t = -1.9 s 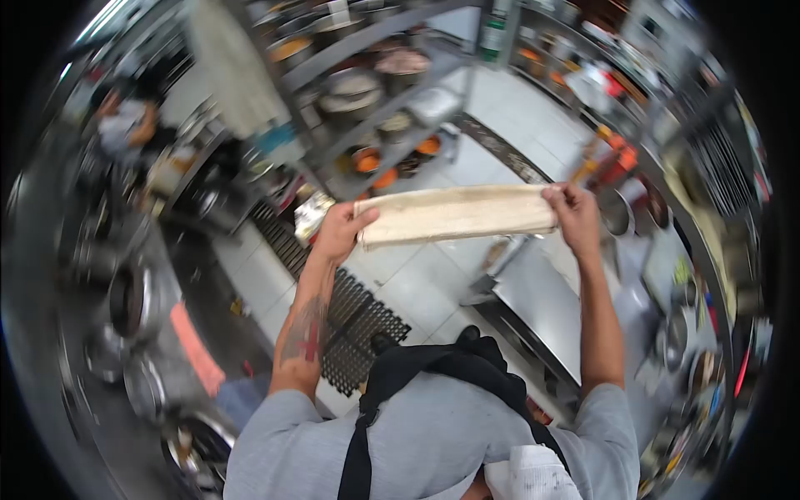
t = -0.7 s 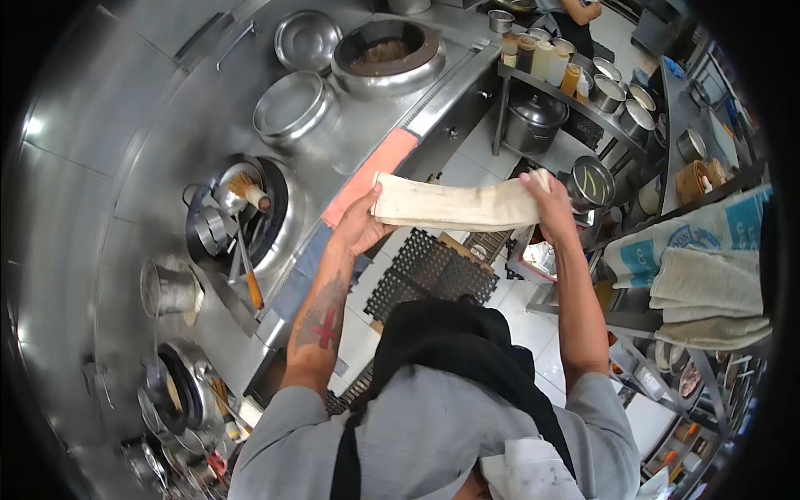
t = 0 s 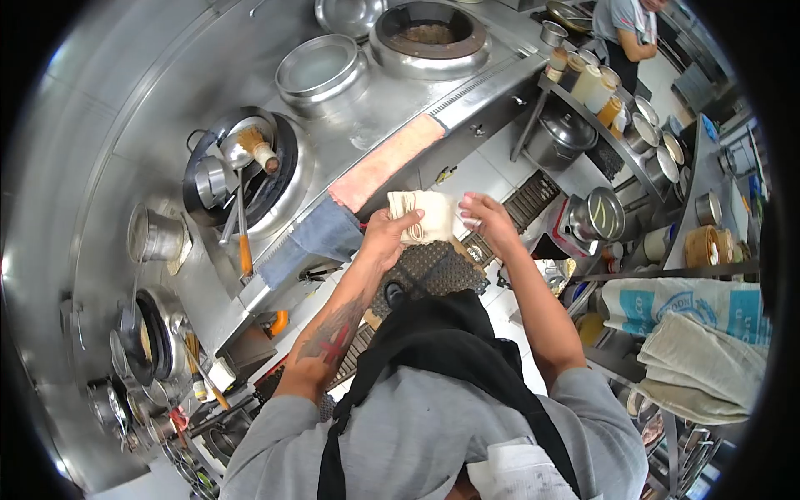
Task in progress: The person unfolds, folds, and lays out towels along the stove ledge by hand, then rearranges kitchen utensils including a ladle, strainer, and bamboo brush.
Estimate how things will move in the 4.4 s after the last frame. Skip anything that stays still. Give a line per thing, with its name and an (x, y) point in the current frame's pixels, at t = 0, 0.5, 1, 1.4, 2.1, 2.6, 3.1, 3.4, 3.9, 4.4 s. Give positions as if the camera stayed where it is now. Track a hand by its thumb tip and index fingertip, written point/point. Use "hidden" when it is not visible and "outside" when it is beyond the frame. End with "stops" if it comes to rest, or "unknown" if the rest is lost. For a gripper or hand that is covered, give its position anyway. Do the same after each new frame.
cream towel: (422, 216) (383, 248) (279, 252) (281, 259) stops
round steel ring stand: (212, 181) (212, 181) (212, 181) (212, 181) (212, 178) (231, 72) (366, 101) (399, 106) (393, 94) (387, 87)
left hand: (419, 211)/(422, 206) (366, 237)/(383, 239) (264, 247)/(268, 252) (266, 249)/(261, 259) (221, 177)/(210, 183) (224, 104)/(217, 108) (331, 108)/(319, 104) (278, 176)/(274, 175) (270, 239)/(271, 241) (212, 194)/(216, 183)
right hand: (468, 207)/(461, 200) (380, 262)/(377, 248) (439, 259)/(434, 242) (438, 248)/(435, 234) (427, 222)/(426, 211) (353, 129)/(360, 120) (393, 95)/(398, 89) (411, 120)/(419, 116) (415, 96)/(414, 99) (404, 92)/(416, 83)

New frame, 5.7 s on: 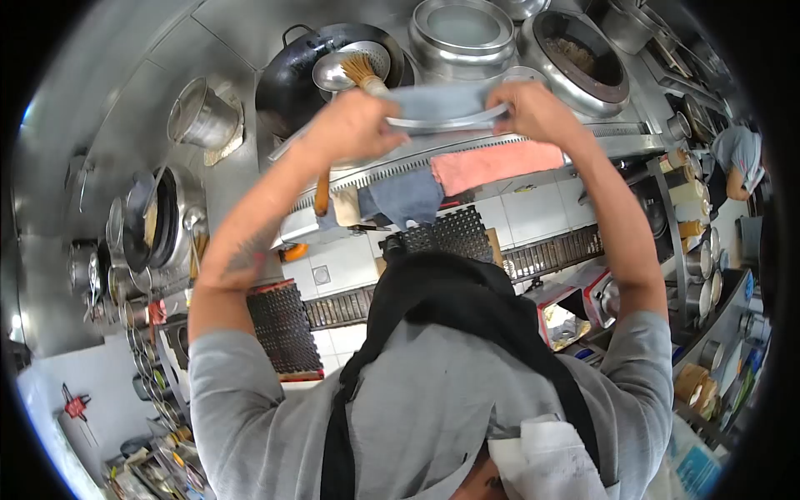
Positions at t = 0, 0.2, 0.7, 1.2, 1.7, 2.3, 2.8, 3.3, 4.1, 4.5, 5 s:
flat steel wok rest with curved bar: (444, 106) (456, 149) (432, 180) (432, 182) (440, 176) (424, 179) stops
bamboo wok brush: (366, 77) (366, 77) (366, 77) (366, 77) (366, 77) (366, 77) (360, 72) (485, 128) stops
steel ladle with wooden handle: (328, 131) (328, 131) (328, 131) (328, 131) (328, 131) (330, 126) (333, 128) (363, 97) (540, 71) (533, 107) (588, 122)
perforated steel strainer: (365, 66) (365, 66) (365, 66) (365, 66) (365, 66) (365, 66) (365, 66) (365, 66) (354, 75) (349, 43) (518, 49)
left hand: (401, 141)/(386, 126) (431, 178)/(426, 155) (415, 201)/(416, 170) (410, 198)/(419, 169) (420, 202)/(422, 160) (349, 162)/(328, 147) (336, 176)/(329, 177) (402, 141)/(395, 151) (292, 161)/(279, 144) (317, 144)/(314, 148) (555, 130)/(549, 131)
right hand: (503, 134)/(488, 99) (504, 172)/(489, 145) (467, 178)/(457, 166) (461, 184)/(456, 165) (546, 171)/(554, 148) (475, 169)/(479, 143) (370, 93)/(376, 64) (486, 150)/(504, 128) (543, 138)/(541, 138) (524, 152)/(532, 153) (597, 160)/(599, 160)

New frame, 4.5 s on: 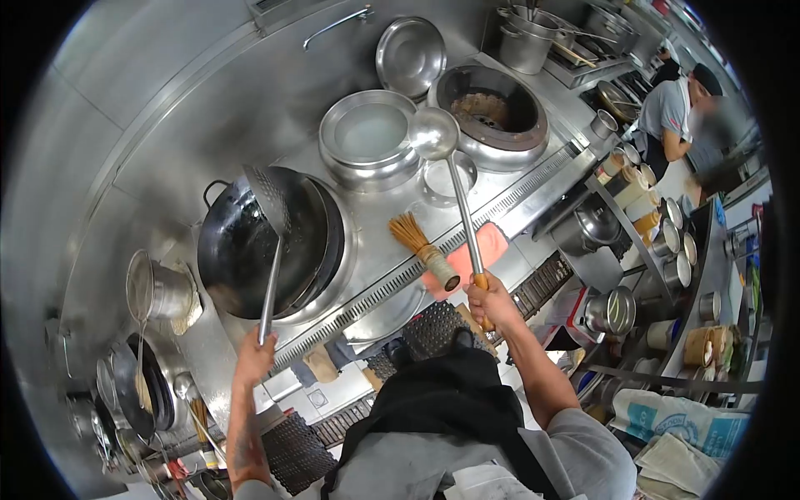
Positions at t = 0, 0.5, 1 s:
steel ladle with wooden handle: (461, 206) (524, 190) (482, 208)
perforated steel strainer: (268, 200) (430, 141) (444, 171)
left hand: (275, 335)/(273, 336) (489, 235)/(483, 239) (499, 237)/(503, 244)
right hand: (464, 287)/(473, 283) (537, 253)/(539, 249) (523, 238)/(517, 232)

